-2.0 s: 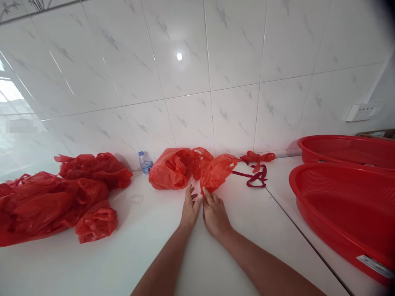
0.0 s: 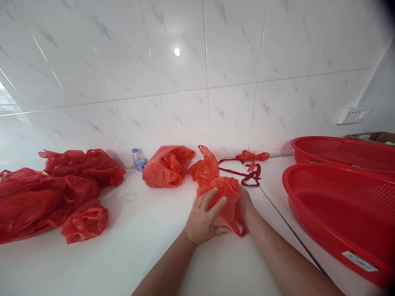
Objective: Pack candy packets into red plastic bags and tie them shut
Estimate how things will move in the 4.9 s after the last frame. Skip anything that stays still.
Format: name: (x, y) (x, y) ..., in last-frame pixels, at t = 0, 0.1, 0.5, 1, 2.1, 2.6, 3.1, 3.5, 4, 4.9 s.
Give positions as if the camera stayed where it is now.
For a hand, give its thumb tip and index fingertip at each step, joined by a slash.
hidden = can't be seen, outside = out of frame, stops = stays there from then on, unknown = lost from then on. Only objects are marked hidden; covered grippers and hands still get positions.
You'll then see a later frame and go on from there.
red plastic bag: (223, 197) (224, 198) (207, 195) (206, 194) (211, 195) (212, 199) (213, 202) (210, 208) (214, 206) (221, 213)
left hand: (224, 222)/(221, 196) (227, 223)/(225, 200) (209, 206)/(203, 192) (199, 199)/(200, 193) (187, 193)/(190, 192) (176, 191)/(174, 185) (226, 217)/(230, 214) (204, 212)/(198, 192) (207, 205)/(209, 198) (216, 224)/(214, 206)

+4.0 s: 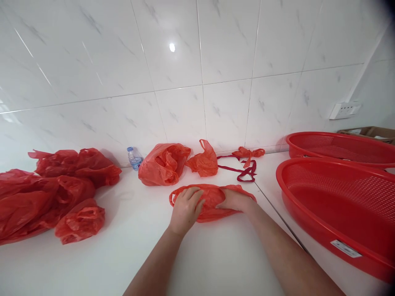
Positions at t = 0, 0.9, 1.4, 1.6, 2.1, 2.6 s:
red plastic bag: (210, 202) (216, 209) stops
left hand: (202, 202)/(205, 194) (212, 220)/(209, 202) (208, 224)/(206, 201) (206, 225)/(207, 204) (209, 215)/(208, 203) (214, 230)/(212, 230)
right hand: (217, 207)/(220, 197) (222, 198)/(222, 190) unknown

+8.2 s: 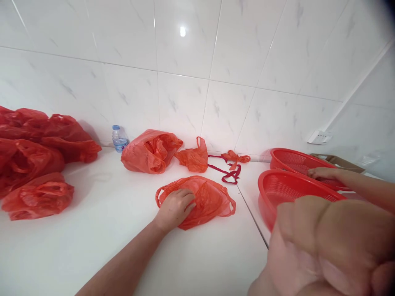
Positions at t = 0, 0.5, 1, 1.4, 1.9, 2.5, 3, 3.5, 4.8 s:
red plastic bag: (199, 201) (194, 198) (192, 195) (193, 196) (191, 192) (191, 192) (189, 195) (186, 203) (211, 207)
red plastic bag: (194, 158) (194, 158) (194, 158) (194, 158) (194, 158) (194, 158) (194, 158) (191, 157) (179, 194)
left hand: (193, 203)/(194, 202) (206, 222)/(204, 228) (201, 224)/(205, 212) (194, 216)/(199, 218) (196, 218)/(202, 212) (196, 213)/(201, 204) (166, 195)/(160, 183) (164, 194)/(162, 182) unknown

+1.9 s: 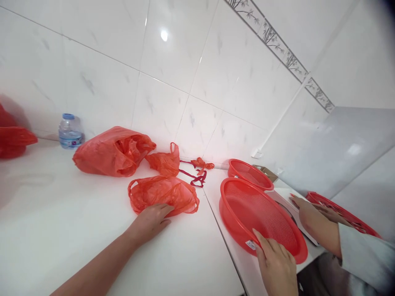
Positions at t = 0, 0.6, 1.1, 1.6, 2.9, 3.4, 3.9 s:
red plastic bag: (164, 195) (165, 194) (164, 197) (160, 204) (185, 205) stops
red plastic bag: (165, 162) (165, 162) (165, 162) (163, 162) (148, 199) (153, 215) (154, 200)
left hand: (167, 219)/(173, 214) (168, 214)/(173, 205) (136, 199)/(130, 186) (134, 198)/(131, 186) unknown
right hand: (256, 245)/(255, 231) (238, 241)/(240, 223) (161, 210)/(157, 215) (166, 171)/(165, 166) (168, 194)/(159, 186) unknown

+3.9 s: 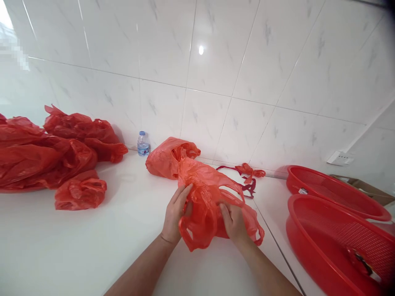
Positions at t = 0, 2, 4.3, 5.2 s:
red plastic bag: (244, 224) (244, 224) (225, 225) (222, 228)
red plastic bag: (204, 204) (136, 173) (131, 181) (131, 181)
bunch of assorted candy packets: (364, 265) (364, 265) (311, 207) (209, 225)
left hand: (188, 201)/(193, 185) (146, 184)/(127, 172) (190, 207)/(191, 195) (190, 207)/(190, 195)
right hand: (220, 204)/(218, 213) (200, 226)/(200, 230) (317, 210)/(305, 205) unknown

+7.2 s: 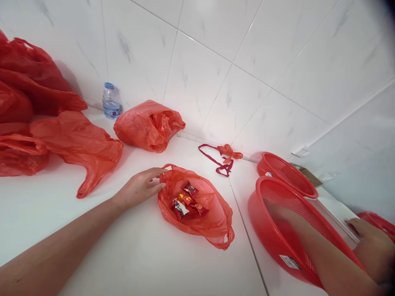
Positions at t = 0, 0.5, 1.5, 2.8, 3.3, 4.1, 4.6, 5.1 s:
red plastic bag: (195, 206) (197, 206) (195, 209) (204, 191) (206, 175) (196, 194) (195, 196) (195, 200)
left hand: (165, 183)/(169, 172) (163, 184)/(169, 172) (162, 185)/(168, 170) (169, 180)/(159, 149) (185, 159)/(187, 153) (198, 189)/(200, 186) (184, 176)/(186, 175) (196, 187)/(197, 184)

